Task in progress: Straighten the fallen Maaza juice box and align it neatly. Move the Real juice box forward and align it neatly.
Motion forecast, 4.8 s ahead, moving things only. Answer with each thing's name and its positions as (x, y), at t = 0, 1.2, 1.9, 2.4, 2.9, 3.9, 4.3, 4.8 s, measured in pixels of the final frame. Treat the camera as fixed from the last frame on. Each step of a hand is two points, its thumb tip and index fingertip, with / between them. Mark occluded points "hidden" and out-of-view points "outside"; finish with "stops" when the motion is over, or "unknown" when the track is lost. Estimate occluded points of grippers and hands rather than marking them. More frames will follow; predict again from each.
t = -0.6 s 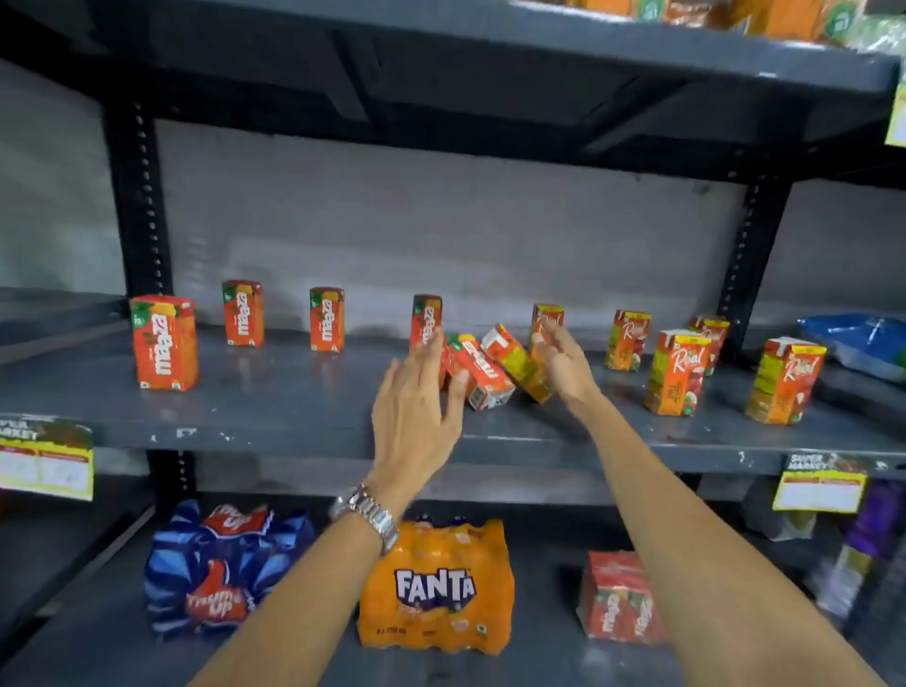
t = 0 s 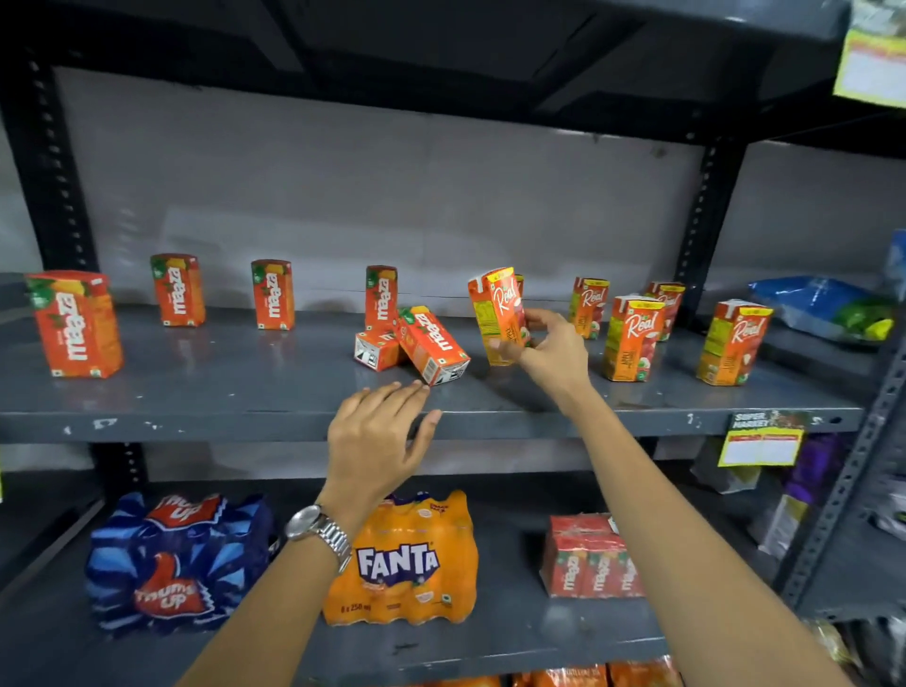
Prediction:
orange Real juice box: (498, 316) (548, 330) stops
red-orange Maaza juice box: (430, 346) (430, 346) (437, 337) (456, 309) (314, 281) (246, 321) stops
red-orange Maaza juice box: (378, 348) (378, 348) (378, 348) (378, 348) (378, 348) (378, 348) (387, 341) (454, 303)
left hand: (433, 407)/(419, 389) (432, 408)/(418, 382) (394, 406)/(381, 390) (395, 407)/(381, 391) (243, 404)/(239, 381) (382, 419)/(378, 397) (378, 424)/(376, 391) (380, 425)/(372, 392)
right hand: (490, 341)/(515, 318) (522, 346)/(587, 333) (456, 334)/(454, 333) (470, 317)/(472, 297) (338, 300)/(340, 280) (420, 316)/(444, 329) (406, 325)/(416, 321) (471, 278)/(474, 251)

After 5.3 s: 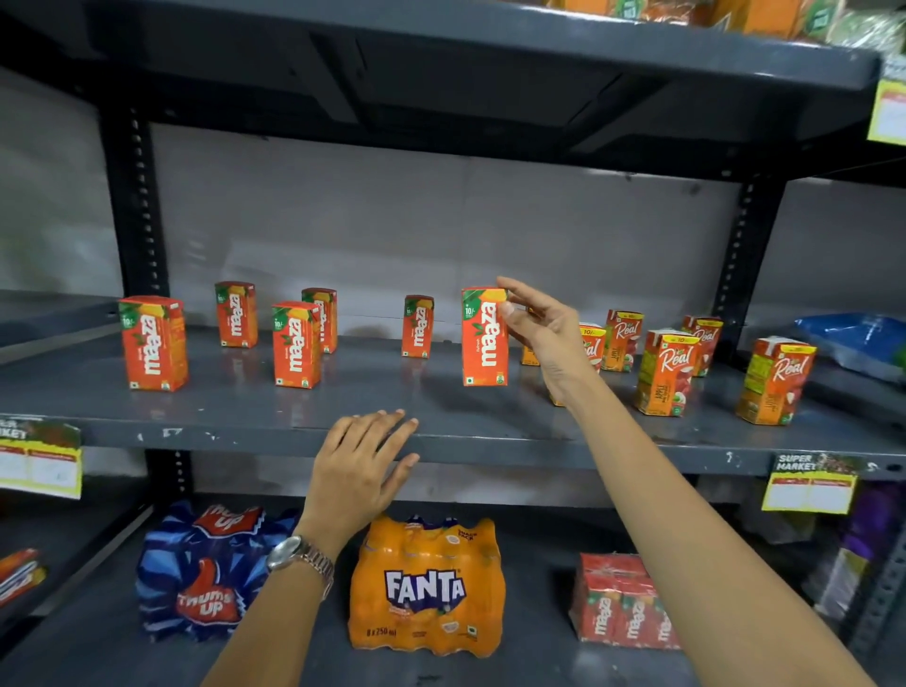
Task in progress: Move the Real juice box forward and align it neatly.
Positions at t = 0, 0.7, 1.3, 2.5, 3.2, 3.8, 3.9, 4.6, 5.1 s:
orange Real juice box: (586, 357) (586, 357) (586, 357) (586, 357) (586, 357) (586, 357) (586, 357) (586, 357) (569, 367)
red-orange Maaza juice box: (484, 337) (423, 343) (424, 349) (424, 349) (404, 354) stops
left hand: (413, 448)/(406, 417) (413, 448)/(410, 418) (414, 448)/(409, 417) (317, 395)/(292, 347) (286, 386)/(284, 343) (287, 383)/(285, 344) (289, 384)/(282, 339) (515, 351)/(510, 324) (545, 385)/(544, 363)
right hand: (502, 304)/(501, 280) (435, 322)/(439, 305) (442, 347)/(465, 335) (434, 373)/(442, 343) (413, 383)/(424, 353) (411, 384)/(418, 355) (411, 384)/(419, 355) (623, 380)/(632, 365) (583, 394)/(577, 380)

